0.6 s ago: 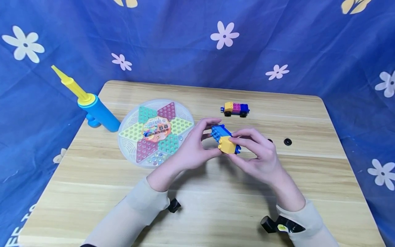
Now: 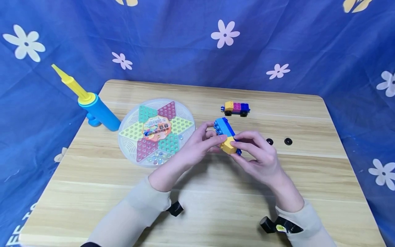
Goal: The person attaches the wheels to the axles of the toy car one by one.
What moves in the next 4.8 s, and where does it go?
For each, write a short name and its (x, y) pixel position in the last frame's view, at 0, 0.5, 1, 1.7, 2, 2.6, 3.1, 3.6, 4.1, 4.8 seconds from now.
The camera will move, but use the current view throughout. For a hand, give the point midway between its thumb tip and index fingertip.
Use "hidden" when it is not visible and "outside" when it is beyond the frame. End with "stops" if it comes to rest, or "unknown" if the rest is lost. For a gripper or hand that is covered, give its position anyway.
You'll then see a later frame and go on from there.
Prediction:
blue and yellow toy car: (226, 136) (225, 136) (221, 134) (218, 134) (216, 133) (217, 131) (220, 131) (223, 130) stops
black toy wheel: (270, 141) (270, 141) (270, 141) (270, 141) (269, 142) (266, 136) (250, 138) (234, 141) (231, 142) (231, 142)
left hand: (211, 129) (212, 126) (209, 123) (206, 124) (204, 123) (204, 120) (211, 125) (214, 123) stops
right hand: (221, 149) (219, 152) (224, 151) (252, 141) (256, 141) (255, 137) (238, 140) (222, 144) (219, 146) (219, 144)

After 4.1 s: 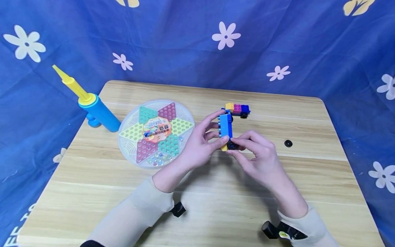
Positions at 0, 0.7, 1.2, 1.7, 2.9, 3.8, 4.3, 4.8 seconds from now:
blue and yellow toy car: (226, 131) (225, 131) (225, 130) (227, 134) (215, 137) (218, 142) (223, 145) (228, 147)
black toy wheel: (233, 145) (232, 144) (234, 144) (235, 149) (220, 151) (223, 156) (229, 161) (234, 164)
black toy wheel: (288, 143) (288, 143) (288, 143) (288, 143) (289, 144) (283, 135) (267, 138) (255, 141)
left hand: (217, 124) (217, 125) (218, 127) (219, 129) (204, 128) (208, 131) (213, 134) (219, 136)
right hand: (219, 148) (219, 146) (219, 146) (222, 151) (278, 141) (271, 136) (255, 141) (242, 143)

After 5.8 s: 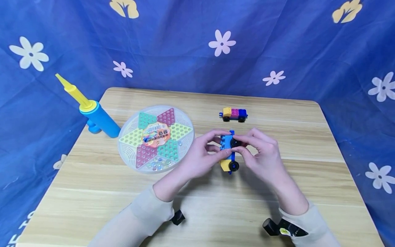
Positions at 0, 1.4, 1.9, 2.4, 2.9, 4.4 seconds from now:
blue and yellow toy car: (228, 152) (227, 153) (224, 156) (224, 156) (225, 153) (237, 140)
black toy wheel: (234, 166) (230, 167) (229, 171) (227, 171) (221, 169) (227, 148)
black toy wheel: (236, 143) (234, 147) (230, 148) (231, 150) (234, 158) (246, 149)
left hand: (221, 142) (222, 147) (219, 146) (219, 148) (217, 152) (217, 140)
right hand: (224, 143) (222, 148) (219, 150) (220, 154) (221, 151) (237, 141)

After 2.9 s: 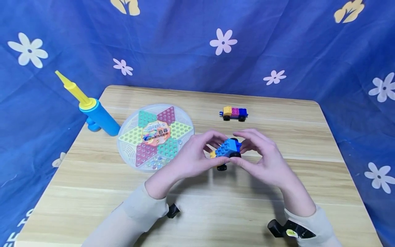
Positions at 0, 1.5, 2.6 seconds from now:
blue and yellow toy car: (226, 150) (238, 138) (235, 132)
black toy wheel: (222, 167) (228, 147) (226, 139)
black toy wheel: (235, 156) (247, 147) (242, 139)
left hand: (218, 150) (218, 138) (216, 130)
right hand: (222, 148) (238, 139) (233, 133)

